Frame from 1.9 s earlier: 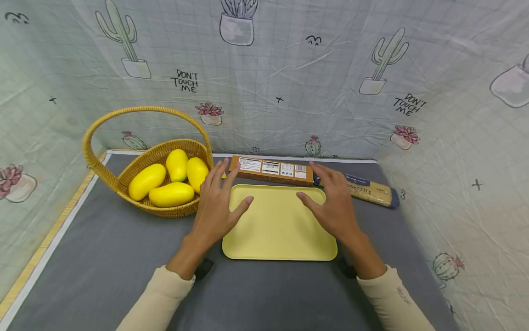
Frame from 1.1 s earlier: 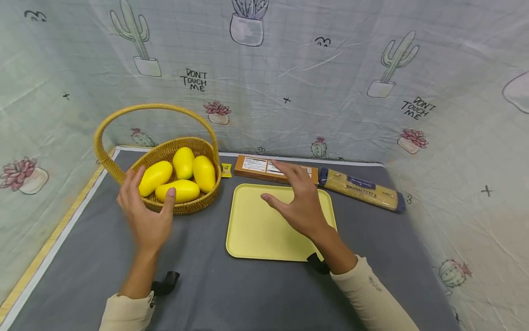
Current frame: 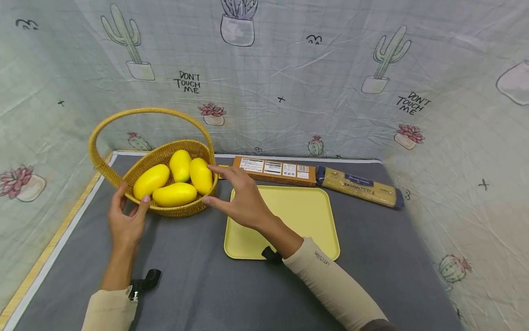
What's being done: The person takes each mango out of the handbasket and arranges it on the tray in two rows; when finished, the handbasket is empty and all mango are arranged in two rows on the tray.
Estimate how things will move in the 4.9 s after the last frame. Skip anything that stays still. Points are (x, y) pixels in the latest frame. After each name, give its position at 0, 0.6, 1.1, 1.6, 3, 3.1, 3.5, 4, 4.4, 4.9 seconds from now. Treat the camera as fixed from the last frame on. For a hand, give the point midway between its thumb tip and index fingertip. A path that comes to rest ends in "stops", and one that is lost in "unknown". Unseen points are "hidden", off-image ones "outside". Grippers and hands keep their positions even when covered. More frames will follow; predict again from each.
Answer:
yellow mango: (174, 195) (174, 195) (174, 195) (172, 195) (170, 188) (170, 186) (172, 180) (181, 180) (195, 178) (222, 180)
right hand: (204, 184) (178, 187) (172, 188) (168, 191) (168, 186) (169, 183) (173, 179) (182, 179) (197, 178) (222, 180)

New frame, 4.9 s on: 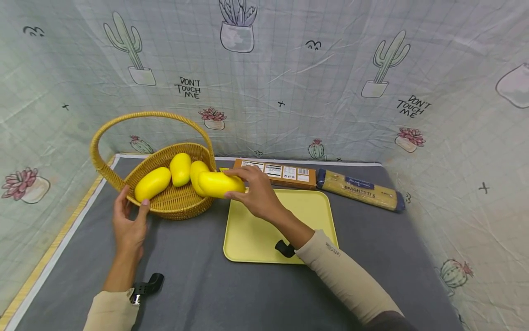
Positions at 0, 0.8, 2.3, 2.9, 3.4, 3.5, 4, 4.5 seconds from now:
yellow mango: (222, 185) (246, 195) (252, 197) stops
yellow mango: (198, 176) (198, 176) (198, 176) (198, 176) (196, 181) (196, 181) (192, 184) (191, 185)
right hand: (222, 185) (249, 192) (220, 182) (190, 179) (186, 176) (185, 175) (184, 181) (183, 186)

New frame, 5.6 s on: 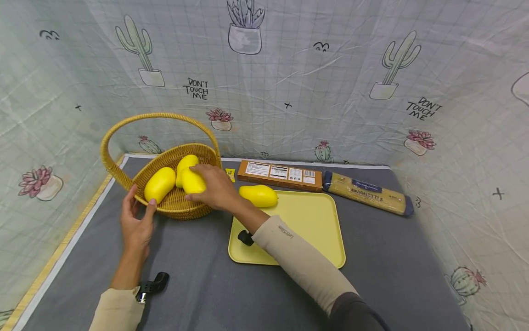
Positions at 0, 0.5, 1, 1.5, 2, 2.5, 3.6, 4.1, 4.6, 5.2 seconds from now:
yellow mango: (193, 182) (198, 180) (219, 181) (250, 185) (279, 189) (297, 198) stops
right hand: (185, 183) (190, 182) (212, 183) (243, 189) (274, 190) (293, 199) (298, 197) (256, 182) (210, 180) (183, 170)

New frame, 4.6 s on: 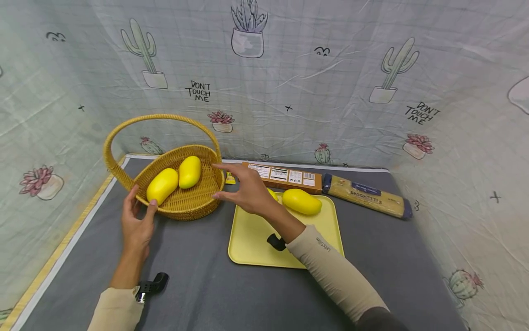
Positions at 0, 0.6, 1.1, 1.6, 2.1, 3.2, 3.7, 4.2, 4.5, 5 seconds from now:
yellow mango: (189, 172) (189, 172) (189, 172) (188, 172) (188, 177) (188, 178) (195, 180) (217, 192) (232, 201) (252, 220)
right hand: (211, 181) (184, 171) (180, 166) (182, 164) (181, 172) (180, 177) (188, 182) (211, 195) (227, 205) (248, 224)

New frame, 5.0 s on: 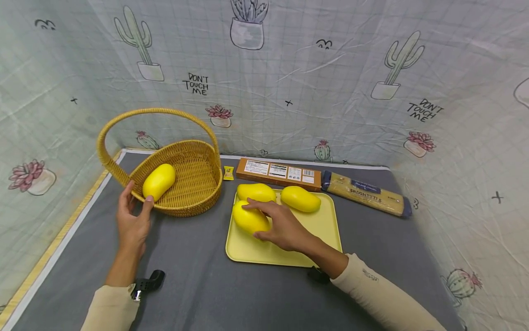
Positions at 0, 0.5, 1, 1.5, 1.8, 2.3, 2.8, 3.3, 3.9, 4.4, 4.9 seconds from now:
right hand: (246, 222) (245, 223) (231, 214) (200, 200) (183, 190) (165, 178) (158, 174) (155, 174) stops

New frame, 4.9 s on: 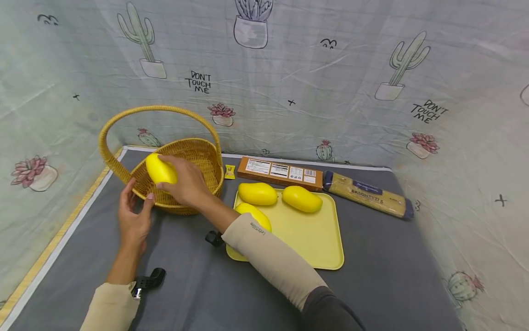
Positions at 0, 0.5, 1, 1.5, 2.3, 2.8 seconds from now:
yellow mango: (161, 171) (171, 176) (192, 186) (222, 199) (270, 214) (293, 220)
right hand: (154, 169) (166, 175) (186, 187) (215, 203) (266, 218) (289, 223)

